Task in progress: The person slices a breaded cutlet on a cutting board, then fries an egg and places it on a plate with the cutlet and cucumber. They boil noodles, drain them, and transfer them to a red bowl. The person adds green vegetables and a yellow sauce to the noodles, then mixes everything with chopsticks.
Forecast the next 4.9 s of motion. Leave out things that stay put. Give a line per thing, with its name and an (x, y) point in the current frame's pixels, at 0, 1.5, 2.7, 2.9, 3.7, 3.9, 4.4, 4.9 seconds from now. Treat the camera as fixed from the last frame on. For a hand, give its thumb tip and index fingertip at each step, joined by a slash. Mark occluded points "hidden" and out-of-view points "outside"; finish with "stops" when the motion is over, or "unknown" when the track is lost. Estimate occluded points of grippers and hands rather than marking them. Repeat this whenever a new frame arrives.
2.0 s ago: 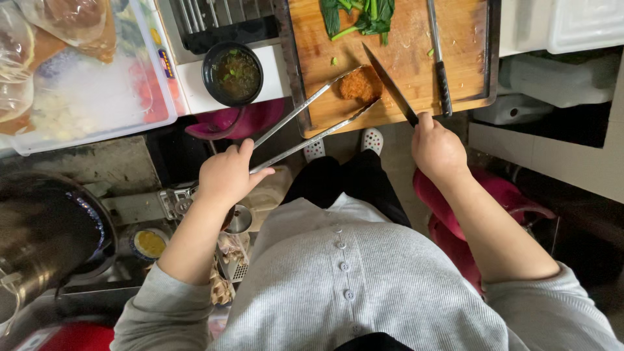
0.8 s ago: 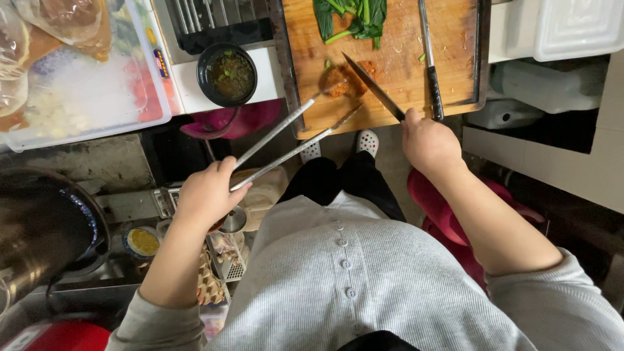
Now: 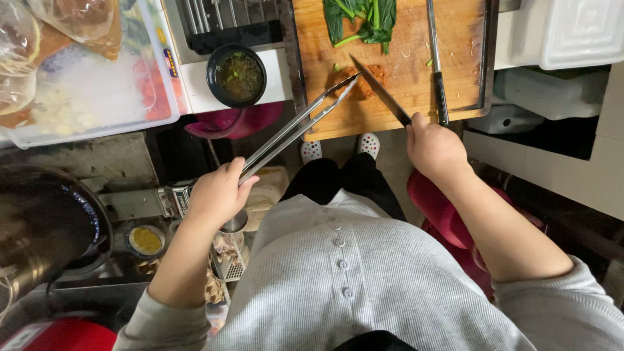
metal tongs: (297, 127) (289, 128) (288, 134) (292, 140) (259, 82) (365, 36) outside outside
kitchen knife: (384, 96) (372, 96) (371, 110) (368, 109) (421, 109) (469, 132) outside outside
left hand: (256, 178)/(240, 163) (255, 180)/(238, 173) (252, 187)/(236, 180) (257, 186)/(240, 178) (259, 149)/(260, 145) (389, 86)/(396, 89) outside outside
right hand: (411, 129)/(422, 129) (388, 123)/(397, 123) (389, 147)/(402, 150) (386, 148)/(398, 148) (396, 156)/(411, 153) (414, 190)/(421, 168) (618, 319)/(618, 319) outside

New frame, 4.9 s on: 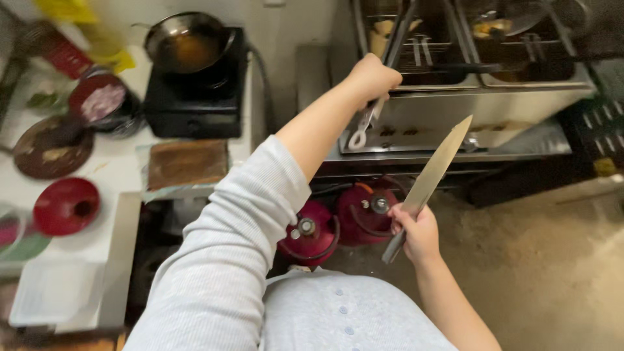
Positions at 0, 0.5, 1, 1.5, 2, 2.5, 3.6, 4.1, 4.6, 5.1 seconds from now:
metal tongs: (382, 73) (412, 51) (397, 49) hidden hidden hidden hidden hidden hidden hidden
kitchen knife: (429, 182) (423, 195) (360, 190) (205, 253) outside outside outside (342, 315) (531, 334) outside
breaded cutlet: outside outside outside outside outside outside outside (314, 290) (553, 300) outside
left hand: (394, 82)/(387, 81) (428, 37)/(413, 45) (344, 55)/(349, 68) (168, 325)/(173, 332) outside outside outside (329, 312)/(299, 277) (550, 323)/(561, 283) outside
right hand: (398, 211)/(400, 209) (397, 222)/(399, 220) (351, 217)/(353, 212) (222, 248)/(227, 250) (103, 346)/outside outside outside (356, 329)/(349, 306) outside/(541, 335) outside

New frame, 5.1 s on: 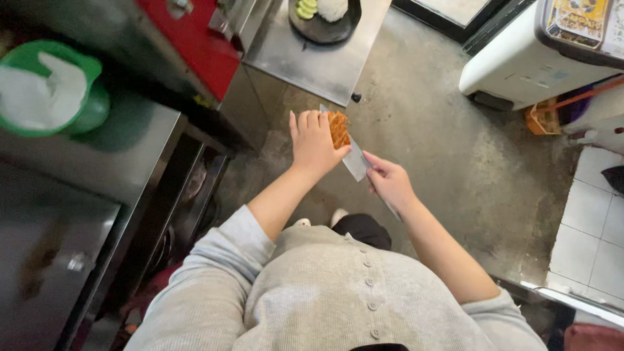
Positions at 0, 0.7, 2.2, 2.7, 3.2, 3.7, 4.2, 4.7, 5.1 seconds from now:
kitchen knife: (357, 162) (354, 38) (202, 300) outside outside outside outside hidden hidden
breaded cutlet: (336, 130) (326, 22) hidden hidden hidden hidden hidden (280, 65) (280, 65)
left hand: (349, 149)/(324, 113) (341, 38)/(309, 24) outside outside outside outside outside outside unknown
right hand: (368, 172)/(364, 153) (368, 45)/(356, 41) (224, 263)/(224, 264) outside outside outside outside outside outside

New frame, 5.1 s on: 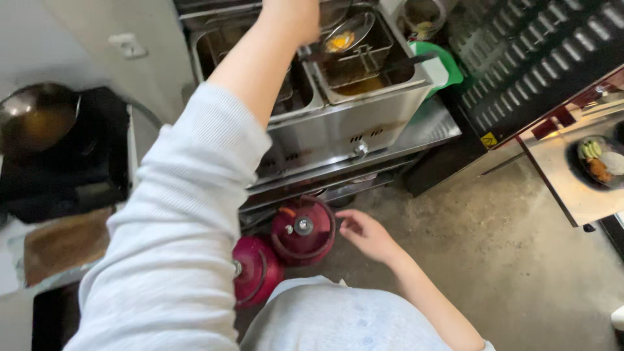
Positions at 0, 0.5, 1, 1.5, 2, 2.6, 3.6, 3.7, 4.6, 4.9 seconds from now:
wire mesh strainer: (341, 36) (350, 28) (354, 21) (357, 11) outside outside hidden hidden outside outside
fried egg: (331, 44) (339, 33) (341, 30) (340, 28) outside outside hidden hidden outside outside
black spatula: (343, 57) (343, 57) (343, 57) (343, 57) (343, 57) (307, 35) outside outside outside outside
right hand: (343, 231)/(338, 216) (355, 235)/(351, 220) (364, 189)/(357, 178) (401, 156)/(389, 146) (371, 135)/(353, 120) (301, 55)/(311, 24) outside outside outside outside

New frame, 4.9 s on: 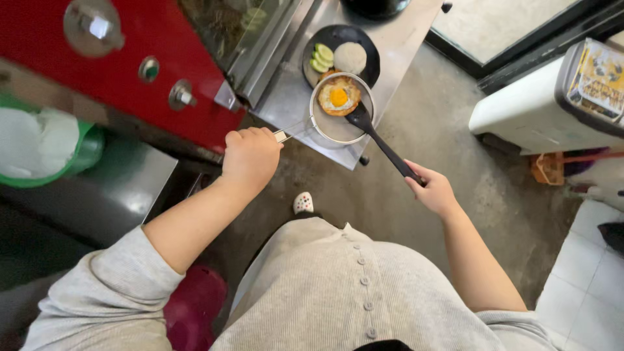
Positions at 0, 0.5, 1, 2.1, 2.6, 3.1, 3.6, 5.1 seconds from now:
wire mesh strainer: (341, 107) (343, 87) (322, 88) (305, 86) (307, 86) (313, 80) (270, 164) (34, 137)
fried egg: (339, 97) (346, 59) (345, 57) (354, 54) (352, 62) stops
black spatula: (382, 143) (387, 104) (392, 82) (409, 60) (437, 32) (431, 18) (362, 112) hidden
left hand: (280, 148)/(260, 144) (296, 92)/(290, 93) (302, 99)/(297, 102) (313, 108)/(297, 115) (317, 109)/(299, 116) (322, 105)/(304, 116) (283, 290)/(278, 330) (87, 254)/(15, 260)
right hand: (406, 182)/(405, 163) (405, 135)/(404, 117) (420, 108)/(412, 94) (438, 83)/(432, 75) (467, 59)/(463, 49) (461, 57)/(458, 46) (413, 98)/(398, 95) (247, 216)/(245, 205)

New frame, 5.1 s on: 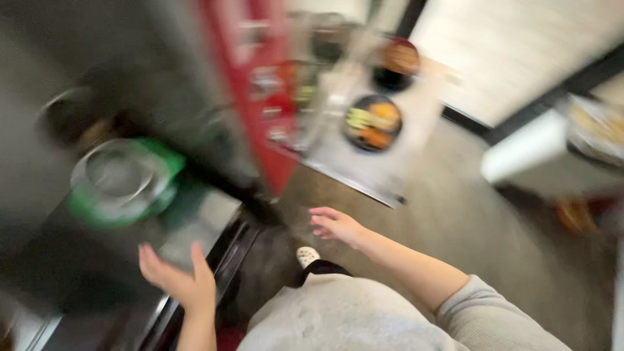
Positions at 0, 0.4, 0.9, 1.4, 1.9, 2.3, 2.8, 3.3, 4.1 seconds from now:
spice jar with green lid: hidden outside outside outside (603, 264) (457, 172) (418, 65) (406, 71) (431, 66)
left hand: (198, 246)/(150, 245) (385, 219)/(417, 239) (589, 333)/(583, 317) (586, 316)/(573, 304) (581, 277)/(571, 260) (461, 190)/(449, 173) (376, 150)/(367, 146) (372, 141)/(368, 141) (371, 149)/(368, 149)
right hand: (316, 218)/(311, 212) (399, 279)/(412, 252) outside outside (597, 262)/(600, 240) (477, 148)/(457, 146) (417, 81)/(415, 59) (408, 80)/(398, 68) (414, 84)/(432, 61)

